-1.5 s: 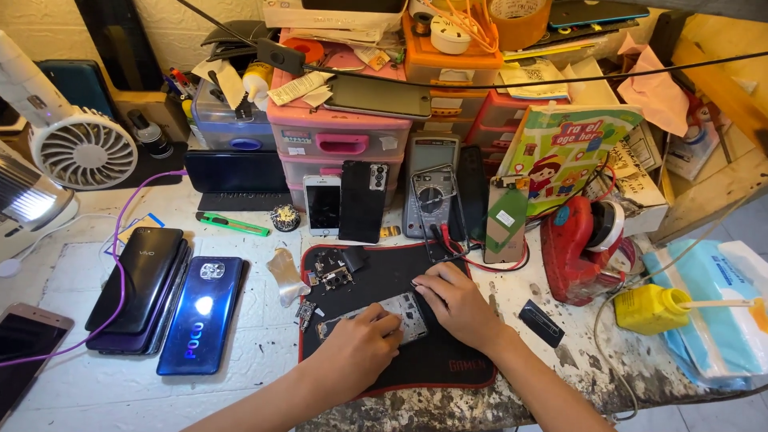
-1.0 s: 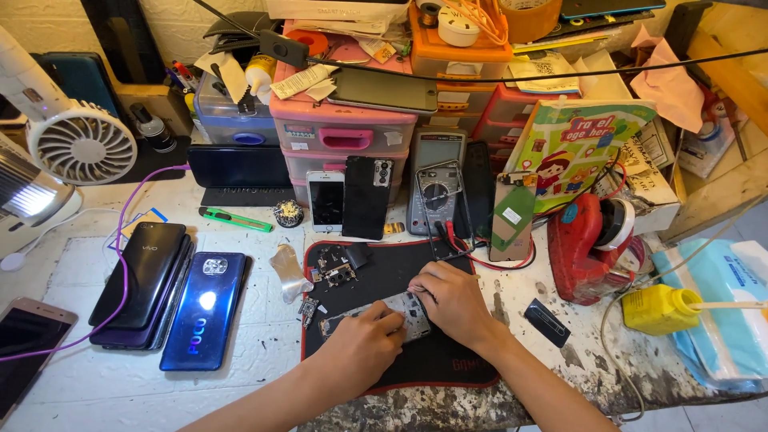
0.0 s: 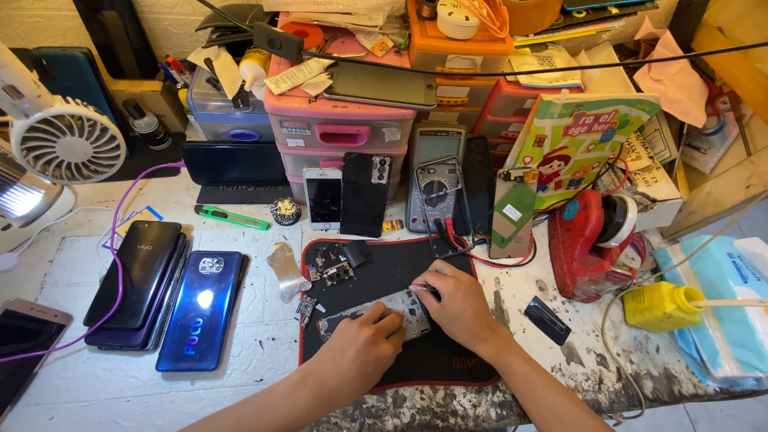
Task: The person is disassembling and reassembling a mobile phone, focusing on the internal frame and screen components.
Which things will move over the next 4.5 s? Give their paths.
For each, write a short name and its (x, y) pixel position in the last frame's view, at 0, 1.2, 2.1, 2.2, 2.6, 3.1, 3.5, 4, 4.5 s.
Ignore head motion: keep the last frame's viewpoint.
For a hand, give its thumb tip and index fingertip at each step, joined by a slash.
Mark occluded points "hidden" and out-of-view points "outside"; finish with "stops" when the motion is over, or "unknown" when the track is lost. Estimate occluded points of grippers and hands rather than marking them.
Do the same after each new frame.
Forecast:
small metal pry blade: (420, 288) (429, 275) (415, 290) (414, 290) (416, 293) (423, 299) (419, 295) (435, 285) (459, 288)
right hand: (414, 287)/(414, 285) (435, 282)/(432, 275) (420, 297)/(413, 288) (421, 297)/(413, 288) (422, 297)/(417, 295) (425, 303)/(423, 308) (422, 301)/(418, 298) (427, 288)/(425, 276) (442, 276)/(467, 304)

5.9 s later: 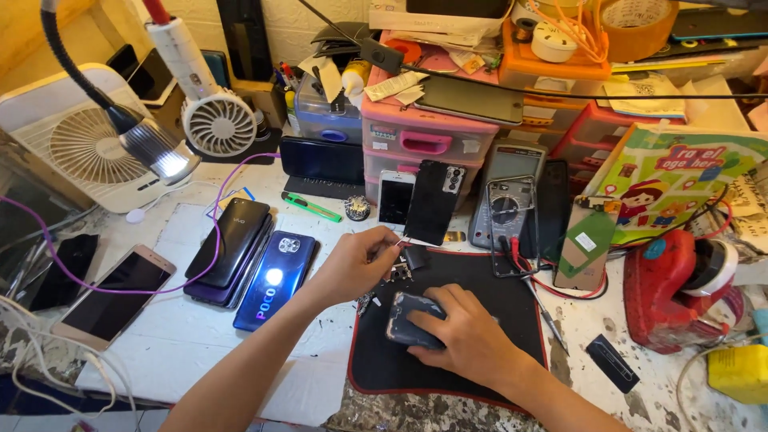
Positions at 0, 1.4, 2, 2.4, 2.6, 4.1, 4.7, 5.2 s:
disassembled phone frame: (442, 326) (465, 325) stops
small metal pry blade: (400, 244) (411, 276) (403, 276) (420, 300) stops
left hand: (397, 251)/(400, 257) (410, 280)/(409, 287) (400, 280)/(404, 285) (416, 301)/(417, 308) (418, 300)/(421, 305) (420, 299)/(420, 311) (420, 290)/(425, 294) (417, 294)/(422, 296)
right hand: (413, 350)/(411, 317) (436, 340)/(441, 306) (436, 343)/(439, 303) (433, 344)/(436, 307) (433, 345)/(435, 308) stops

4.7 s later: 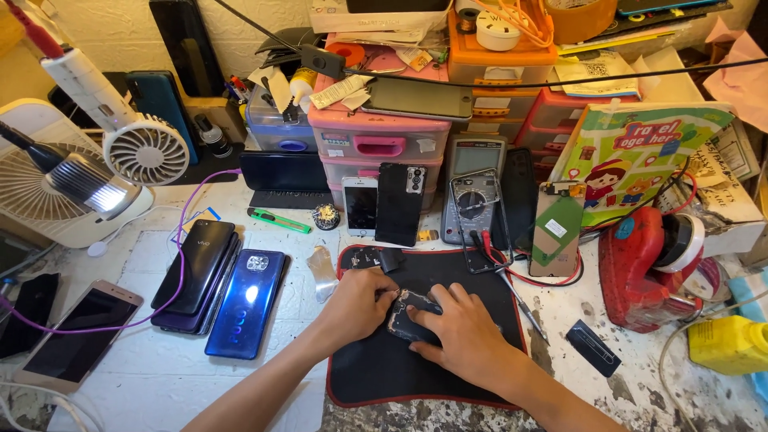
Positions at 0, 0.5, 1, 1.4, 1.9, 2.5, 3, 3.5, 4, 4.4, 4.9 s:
small metal pry blade: (395, 293) (392, 298) hidden hidden hidden hidden hidden (388, 284) (381, 283) (375, 282) (370, 310)
left hand: (391, 291)/(399, 294) (390, 295)/(396, 296) (377, 292)/(384, 299) (390, 294)/(382, 309) (383, 292)/(390, 299) (390, 296)/(386, 311) (381, 294)/(388, 302) (396, 291)/(387, 291) (388, 300)/(391, 299) (367, 273)/(357, 289) (372, 326)/(382, 322)
right hand: (412, 344)/(410, 311) (413, 345)/(411, 312) (413, 344)/(409, 313) (413, 345)/(410, 313) (414, 345)/(410, 314) (414, 345)/(410, 312) (415, 347)/(410, 314) (416, 350)/(408, 315) (416, 348)/(408, 317) (416, 349)/(407, 315) (425, 364)/(407, 330)

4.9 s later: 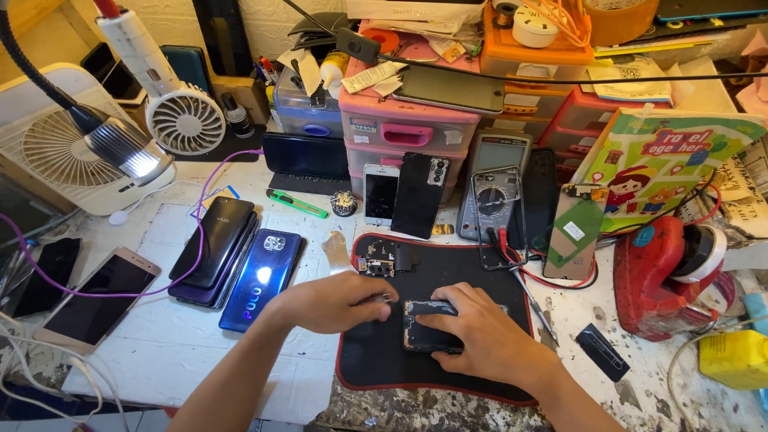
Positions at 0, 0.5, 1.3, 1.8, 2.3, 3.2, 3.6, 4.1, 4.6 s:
small metal pry blade: (385, 298) (408, 300) (410, 302) (411, 297) hidden hidden hidden hidden hidden
left hand: (387, 313)/(396, 310) (405, 302)/(412, 301) (408, 300)/(415, 305) (411, 297)/(411, 308) (409, 290)/(416, 296) (404, 287)/(412, 294) (406, 288)/(409, 296) (402, 286)/(407, 295) (400, 285)/(408, 294)

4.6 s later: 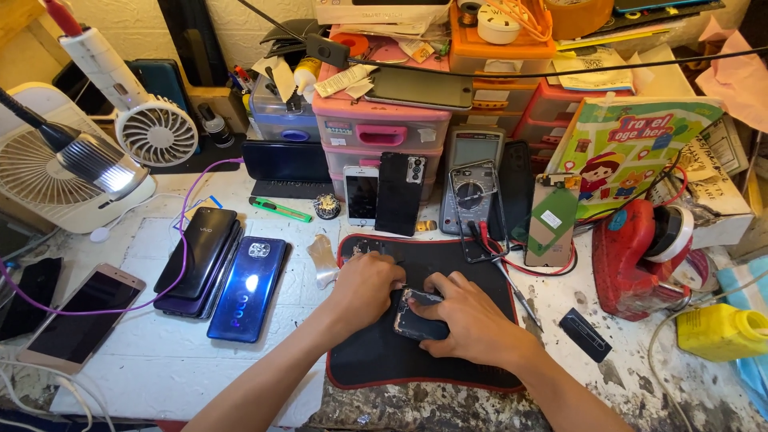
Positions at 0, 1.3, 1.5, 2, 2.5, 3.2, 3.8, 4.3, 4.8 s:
disassembled phone frame: (446, 320) (449, 319) (456, 315) (475, 355) (451, 301) stops
small metal pry blade: hidden (395, 267) (369, 243) (362, 240) (393, 292) (401, 291) (400, 288) (402, 287) hidden
left hand: (386, 283)/(394, 291) (397, 271)/(399, 271) (374, 250)/(377, 250) (373, 251)/(374, 246) (392, 293)/(399, 294) (396, 289)/(400, 292) (396, 284)/(402, 289) stops
right hand: (421, 347)/(413, 310) (427, 348)/(415, 317) (435, 347)/(417, 311) (445, 361)/(425, 331) (446, 333)/(416, 310) (467, 329)/(450, 289) stops

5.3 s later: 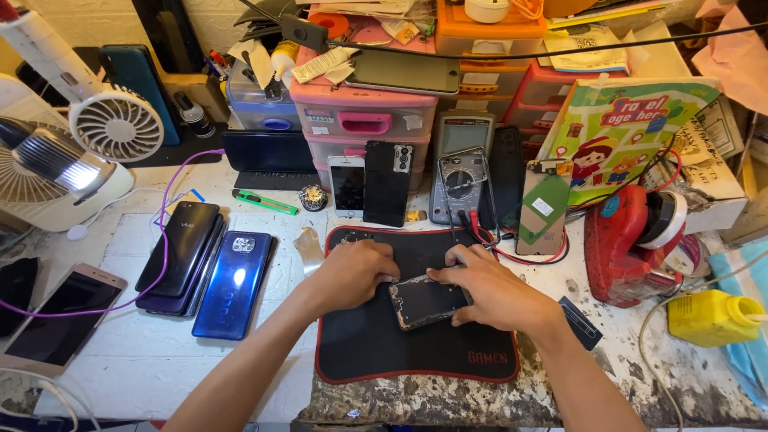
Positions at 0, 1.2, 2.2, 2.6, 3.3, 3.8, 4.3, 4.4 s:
small metal pry blade: hidden (391, 273) (397, 272) (375, 257) (381, 304) (380, 300) (387, 295) (397, 289)
left hand: (388, 275)/(391, 285) (392, 281)/(390, 281) (398, 268)/(394, 273) (385, 271)/(381, 264) (380, 302)/(386, 306) (375, 298)/(382, 303) (384, 291)/(390, 295) (393, 288)/(399, 291)
right hand: (455, 323)/(439, 284) (457, 323)/(439, 286) (458, 324)/(439, 285) (455, 323)/(424, 282) (461, 327)/(457, 260) stops

